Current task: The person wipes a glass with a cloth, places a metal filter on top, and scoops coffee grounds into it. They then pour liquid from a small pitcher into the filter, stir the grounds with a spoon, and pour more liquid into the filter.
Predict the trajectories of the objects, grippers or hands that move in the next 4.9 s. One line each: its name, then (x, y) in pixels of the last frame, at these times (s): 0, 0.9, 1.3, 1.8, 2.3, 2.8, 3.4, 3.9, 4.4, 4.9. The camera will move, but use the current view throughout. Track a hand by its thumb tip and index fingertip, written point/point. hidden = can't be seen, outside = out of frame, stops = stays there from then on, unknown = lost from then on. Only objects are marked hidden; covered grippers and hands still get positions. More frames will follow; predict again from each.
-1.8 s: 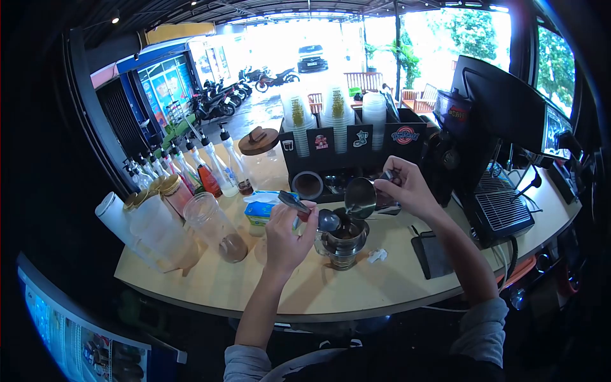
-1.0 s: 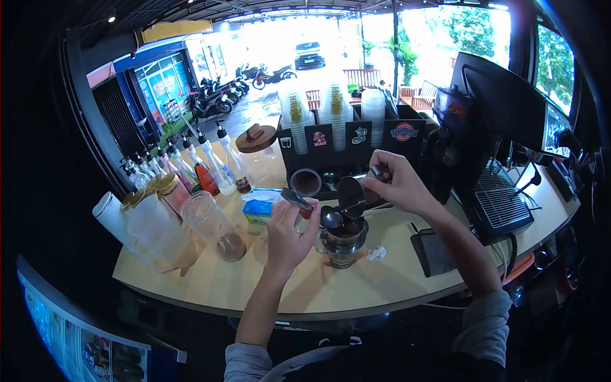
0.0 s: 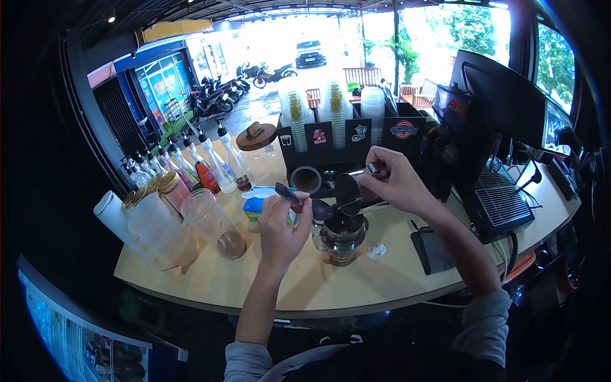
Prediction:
small steel pitcher: (358, 193) (365, 184) (372, 185) (361, 192) (374, 193) (394, 207) (388, 213) stops
metal spoon: (305, 202) (304, 206) (304, 205) (308, 208) (311, 207) (315, 212) (319, 209) (362, 212) (356, 226) (357, 234)
left hand: (308, 199)/(305, 196) (307, 202)/(305, 200) (308, 203)/(305, 199) (312, 205)/(309, 202) (315, 204)/(313, 201) (321, 207)/(318, 204) (329, 208)/(328, 204) (352, 223)/(345, 197) (350, 241)/(334, 208) (354, 240)/(333, 206)
right hand: (361, 177)/(376, 172) (369, 167)/(384, 165) (376, 170)/(393, 167) (365, 175)/(383, 171) (378, 177)/(395, 173) (403, 190)/(410, 194) (405, 203)/(406, 204) (367, 220)/(362, 206) (367, 253)/(362, 239) (366, 248)/(361, 238)

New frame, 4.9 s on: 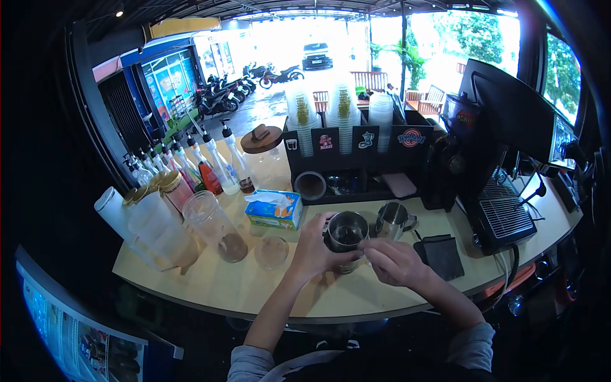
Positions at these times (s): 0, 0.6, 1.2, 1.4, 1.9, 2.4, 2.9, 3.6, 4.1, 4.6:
metal spoon: (362, 244) (378, 227) (377, 221) (375, 222) (367, 205) (369, 202) (417, 199) (388, 247) stops
metal coffee filter: (347, 234) (343, 227) (342, 226) (343, 227) (346, 230) (343, 225) (338, 218) (342, 225) (347, 233) (348, 234)
left hand: (358, 250)/(338, 215) (347, 246)/(341, 201) (340, 247)/(344, 200) unknown
right hand: (370, 259)/(366, 249) (390, 228)/(382, 225) (393, 203)/(380, 204) (387, 202)/(376, 205) (363, 191)/(359, 195) (373, 181)/(366, 184) (444, 190)/(438, 187) (394, 254)/(389, 246) (416, 219)/(416, 210) (413, 203)/(413, 209)

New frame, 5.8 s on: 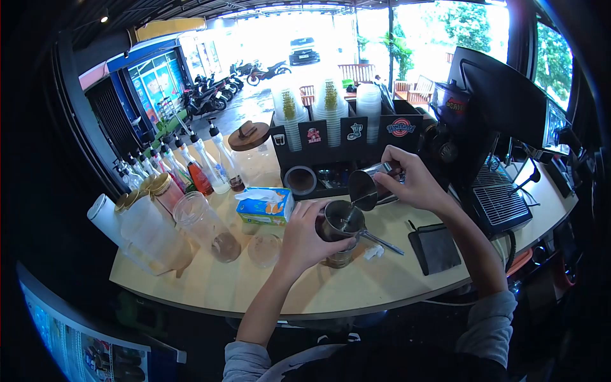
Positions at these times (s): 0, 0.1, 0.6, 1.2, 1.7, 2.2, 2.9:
small steel pitcher: (370, 187) (370, 189) (368, 188) (358, 188) (377, 188) (396, 200) (393, 214)
left hand: (352, 240)/(332, 200) (351, 239)/(332, 199) (351, 238)/(331, 198) (351, 239)/(329, 201) (349, 236)/(326, 199) stops
right hand: (377, 173)/(388, 169) (376, 174)/(387, 169) (369, 172)/(381, 165) (360, 168)/(372, 162) (376, 164)/(389, 160) (401, 176)/(408, 180) (404, 201)/(408, 206)

